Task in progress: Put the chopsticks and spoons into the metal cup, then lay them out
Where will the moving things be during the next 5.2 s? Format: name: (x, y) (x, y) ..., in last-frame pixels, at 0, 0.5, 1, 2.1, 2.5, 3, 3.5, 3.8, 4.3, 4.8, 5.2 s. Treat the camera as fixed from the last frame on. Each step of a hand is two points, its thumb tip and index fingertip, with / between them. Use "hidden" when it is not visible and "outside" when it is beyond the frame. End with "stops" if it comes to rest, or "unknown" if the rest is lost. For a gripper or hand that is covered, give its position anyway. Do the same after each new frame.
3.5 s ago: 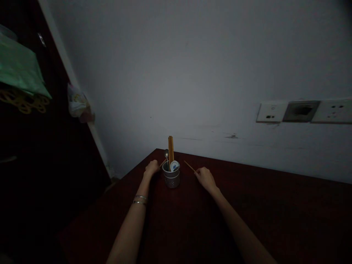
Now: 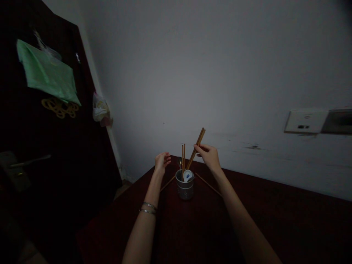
wooden chopstick: (195, 147) (208, 132) (204, 135) (183, 243) (178, 239) (174, 234) stops
wooden chopstick: (197, 147) (211, 135) (208, 137) (219, 218) (212, 213) (205, 212) stops
wooden chopstick: hidden hidden hidden (183, 160) (183, 160) (183, 160) (183, 160) (183, 160) (182, 155) (182, 149) (182, 144)
wooden chopstick: hidden hidden hidden (184, 160) (184, 160) (184, 160) (184, 160) (184, 160) (184, 155) (184, 150) (184, 144)
left hand: (167, 155)/(168, 153) (183, 143)/(186, 139) (202, 153)/(205, 151) (174, 238)/(175, 243) (173, 238)/(171, 238) (167, 231)/(169, 230) (175, 152)/(177, 144) (184, 152)/(176, 144) unknown
right hand: (195, 145)/(194, 148) (206, 136)/(202, 134) (205, 137)/(199, 133) (207, 202)/(209, 203) (201, 198)/(203, 195) (204, 196)/(202, 193) (207, 199)/(203, 196) (208, 200)/(203, 198) (208, 201)/(203, 200) stops

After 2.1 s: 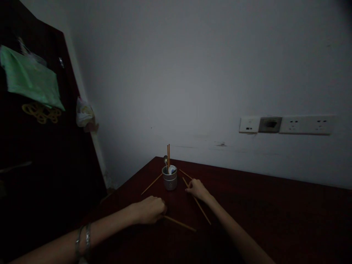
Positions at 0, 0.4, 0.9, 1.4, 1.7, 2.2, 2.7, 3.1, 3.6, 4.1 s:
wooden chopstick: (195, 199) (191, 197) (186, 197) stops
wooden chopstick: (168, 158) (168, 158) (168, 158) (168, 158) (168, 158) (168, 153) (167, 148) (167, 144) (187, 148) (199, 151)
wooden chopstick: (169, 158) (169, 158) (169, 158) (169, 158) (169, 158) (169, 153) (169, 148) (168, 144) (189, 148) (201, 151)
left hand: (161, 215)/(161, 219) (160, 217)/(159, 218) (155, 214)/(157, 214) (161, 150)/(163, 144) (169, 151)/(162, 146) unknown
right hand: (187, 190)/(189, 190) (184, 188)/(185, 186) (186, 186)/(184, 185) (188, 188)/(185, 186) (188, 188)/(185, 188) (188, 188)/(185, 189) (188, 189)/(184, 190) (188, 188)/(185, 190) (197, 160)/(192, 160) (196, 152)/(193, 152)

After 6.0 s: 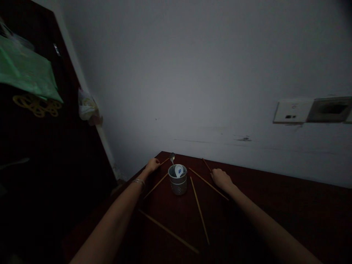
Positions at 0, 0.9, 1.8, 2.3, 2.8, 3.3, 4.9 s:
long thin metal spoon: (173, 161) (173, 161) (172, 161) (172, 160) (158, 144) (169, 142) (187, 159)
right hand: (211, 174)/(213, 176) (195, 156)/(192, 157) (181, 167)/(180, 167) (181, 168)/(179, 168) (185, 163)/(183, 160) (179, 150)/(177, 148) (194, 163)/(194, 163)

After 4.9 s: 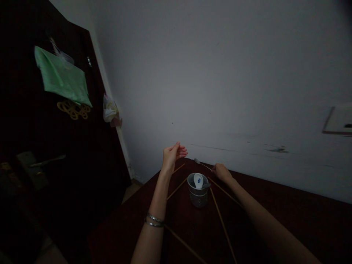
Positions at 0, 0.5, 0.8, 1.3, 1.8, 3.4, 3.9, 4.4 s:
long thin metal spoon: (206, 166) (206, 170) (206, 170) (206, 171) (206, 173) (278, 237) stops
steel spoon: (207, 186) (207, 186) (207, 186) (207, 186) (207, 186) hidden (203, 163) (212, 166)
left hand: (180, 142)/(184, 148) (183, 143)/(187, 149) (183, 143)/(187, 150) (185, 144)/(188, 150) (186, 145)/(190, 151) (208, 181)/(206, 183) (208, 156)/(204, 160) (221, 152)/(218, 154)

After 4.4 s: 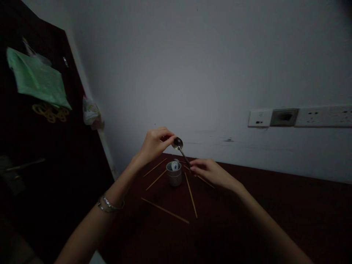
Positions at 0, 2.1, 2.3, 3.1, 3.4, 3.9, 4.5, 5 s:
wooden chopstick: (157, 180) (157, 180) (157, 180) (157, 180) (160, 180) (164, 178) (165, 183) (165, 183)
steel spoon: (183, 153) hidden hidden (154, 174) (156, 177) (161, 180) (162, 181) (161, 184)
right hand: (192, 169)/(187, 168) (194, 163)/(189, 164) (194, 163)/(189, 165) (196, 164)/(191, 165) (196, 164)/(192, 165) (197, 165)/(193, 167) (199, 166)/(194, 166) (195, 165)/(192, 165)

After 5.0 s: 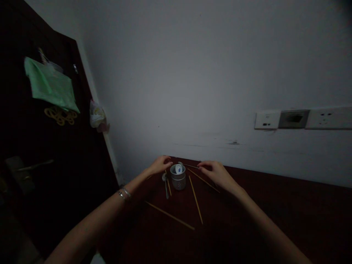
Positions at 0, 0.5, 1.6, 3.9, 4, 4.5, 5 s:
white ceramic spoon: (179, 169) (178, 169) (180, 161) (183, 195) stops
left hand: (171, 161)/(170, 161) (182, 177)/(178, 161) (182, 177)/(181, 164) (183, 174)/(178, 169) unknown
right hand: (200, 168)/(197, 168) (181, 162)/(180, 162) (186, 152)/(187, 153) (191, 188)/(191, 188) (191, 189)/(191, 189) (194, 184)/(195, 187) (226, 183)/(225, 187)

